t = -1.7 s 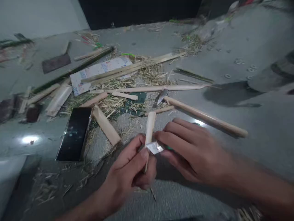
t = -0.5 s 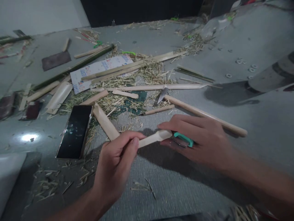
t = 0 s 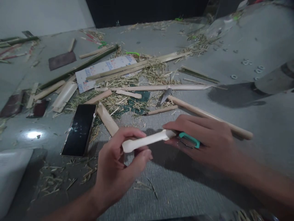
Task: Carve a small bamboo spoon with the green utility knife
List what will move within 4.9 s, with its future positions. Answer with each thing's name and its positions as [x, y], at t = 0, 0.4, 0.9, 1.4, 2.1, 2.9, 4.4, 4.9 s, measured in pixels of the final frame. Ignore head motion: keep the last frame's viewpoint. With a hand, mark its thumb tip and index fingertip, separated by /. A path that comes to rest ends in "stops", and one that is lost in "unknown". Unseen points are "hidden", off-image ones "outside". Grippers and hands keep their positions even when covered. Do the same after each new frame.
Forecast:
small carved bamboo spoon: [149, 141] [144, 149] [142, 155] [143, 154] [152, 138] [152, 135] [156, 166] [156, 168]
green utility knife: [188, 141] [188, 156] [188, 163] [188, 165] [198, 145] [195, 147] [163, 147] [171, 147]
left hand: [145, 148]/[143, 139] [155, 153]/[155, 145] [157, 156]/[158, 150] [153, 156]/[157, 150] [141, 143]/[135, 136] [140, 139]/[134, 129] [158, 147]/[160, 153] [157, 147]/[159, 148]
right hand: [171, 135]/[165, 134] [166, 146]/[165, 146] [165, 154]/[164, 154] [166, 155]/[166, 155] [173, 138]/[175, 138] [169, 141]/[172, 138] [156, 155]/[163, 148] [159, 153]/[165, 144]

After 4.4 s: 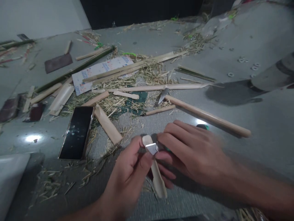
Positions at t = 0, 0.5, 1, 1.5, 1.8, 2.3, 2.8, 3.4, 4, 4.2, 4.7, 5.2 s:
small carved bamboo spoon: [154, 167] [155, 169] [153, 170] [145, 166] [144, 167] [145, 166] [145, 163] [144, 162] [144, 162] [144, 162] [147, 154] [150, 142]
green utility knife: [161, 147] [169, 147] [171, 144] [174, 150] [170, 157] [166, 150] [161, 143] [161, 143] [161, 142] [161, 142] [160, 143] [158, 144]
left hand: [156, 148]/[158, 153] [154, 148]/[157, 149] [153, 146]/[157, 148] [150, 142]/[151, 153] [150, 142]/[152, 152] [151, 143]/[151, 155] [150, 144]/[151, 164] [150, 142]/[151, 162] [148, 142]/[152, 161] [149, 142]/[152, 163] [150, 142]/[149, 168] [152, 143]/[149, 168]
right hand: [154, 156]/[162, 149] [156, 155]/[163, 145] [160, 152]/[165, 144] [162, 142]/[178, 162] [159, 145]/[171, 166] [158, 146]/[169, 165] [157, 148]/[166, 164] [156, 149]/[167, 164] [156, 150]/[166, 162] [157, 150]/[166, 162] [156, 151]/[164, 163] [155, 149]/[166, 165]

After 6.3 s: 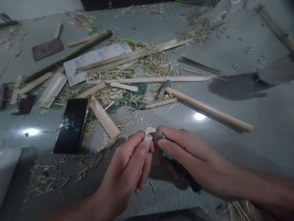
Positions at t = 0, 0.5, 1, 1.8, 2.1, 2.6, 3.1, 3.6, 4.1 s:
small carved bamboo spoon: [148, 141] [148, 138] [150, 138] [136, 139] [136, 131] [144, 120] [147, 120] [153, 119] [147, 118]
green utility knife: [173, 158] [171, 155] [158, 137] [185, 138] [178, 150] [175, 133] [159, 146] [158, 147] [154, 144]
left hand: [150, 138]/[151, 161] [150, 136]/[151, 158] [151, 139]/[148, 164] [145, 137]/[140, 129] [142, 131]/[145, 153] [150, 139]/[151, 136] [152, 143]/[151, 142] [143, 144]/[153, 132] [143, 144]/[148, 133]
right hand: [154, 143]/[167, 161] [156, 141]/[170, 159] [154, 141]/[164, 155] [160, 134]/[178, 156] [155, 158]/[169, 170] [169, 137]/[174, 151] [159, 149]/[167, 150] [159, 148]/[167, 149] [156, 147]/[161, 147]

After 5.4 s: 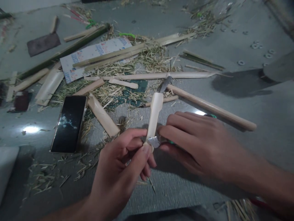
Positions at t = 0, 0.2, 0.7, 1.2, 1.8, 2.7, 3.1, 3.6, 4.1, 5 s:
small carved bamboo spoon: [153, 120] [153, 120] [153, 124] [154, 125] [151, 124] [155, 130] [153, 127] [153, 128] [156, 131] [155, 130]
green utility knife: [168, 141] [169, 141] [173, 129] [162, 146] [178, 129] [180, 127] [174, 136] [180, 126] [180, 127] [181, 132]
left hand: [149, 143]/[155, 138] [151, 143]/[155, 138] [151, 146]/[156, 149] [150, 146]/[155, 145] [148, 146]/[153, 148] [147, 152]/[151, 145] [146, 150]/[153, 146] [146, 150]/[153, 147] [148, 152]/[153, 146] [145, 153]/[153, 154]
right hand: [160, 144]/[164, 143] [160, 143]/[164, 140] [167, 131]/[167, 128] [159, 152]/[162, 147] [168, 129]/[168, 125] [167, 130]/[166, 125] [163, 140]/[164, 136] [169, 126]/[168, 122] [167, 130]/[168, 126] [173, 122]/[180, 140]

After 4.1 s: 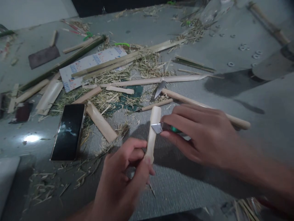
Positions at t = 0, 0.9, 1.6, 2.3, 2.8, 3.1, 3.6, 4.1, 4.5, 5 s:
green utility knife: [175, 130] [175, 135] [182, 141] [179, 138] [180, 140] [178, 138] [176, 139] [176, 139] [175, 139] [176, 142]
left hand: [145, 156]/[150, 149] [142, 157]/[149, 157] [142, 155]/[149, 156] [142, 155]/[147, 157] [146, 157]/[151, 163] [144, 156]/[149, 158] [147, 157]/[150, 161] [148, 159]/[152, 163] [149, 157]/[151, 161] [150, 161]/[155, 164]
right hand: [162, 133]/[164, 129] [166, 125]/[175, 143] [167, 127]/[174, 149] [163, 127]/[176, 148] [165, 125]/[178, 148] [167, 125]/[174, 142] [163, 126]/[174, 144] [163, 129]/[174, 146] [162, 128]/[173, 143] [160, 127]/[172, 147]

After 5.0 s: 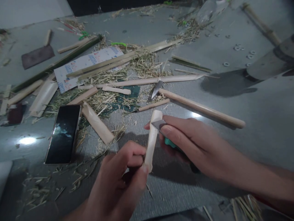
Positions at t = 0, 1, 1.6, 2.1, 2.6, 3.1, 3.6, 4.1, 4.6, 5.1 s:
small carved bamboo spoon: [152, 140] [147, 135] [147, 134] [146, 134] [146, 134] [144, 132] [146, 132] [149, 130] [143, 131] [131, 131]
green utility knife: [172, 142] [173, 142] [173, 149] [174, 146] [176, 149] [179, 136] [187, 130] [189, 130] [188, 132] [163, 130]
left hand: [147, 162]/[151, 165] [140, 155]/[143, 160] [138, 156]/[145, 154] [136, 154]/[145, 153] [134, 154]/[143, 155] [135, 149]/[140, 153] [137, 148]/[139, 147] [112, 126]/[114, 151] [146, 143]/[147, 149] [137, 137]/[138, 143]
right hand: [156, 128]/[168, 148] [160, 124]/[169, 148] [155, 130]/[169, 157] [157, 127]/[166, 152] [157, 128]/[155, 149] [156, 139]/[166, 148] [161, 114]/[157, 113] [164, 109]/[166, 111] [168, 106]/[158, 106] [149, 140]/[144, 126]

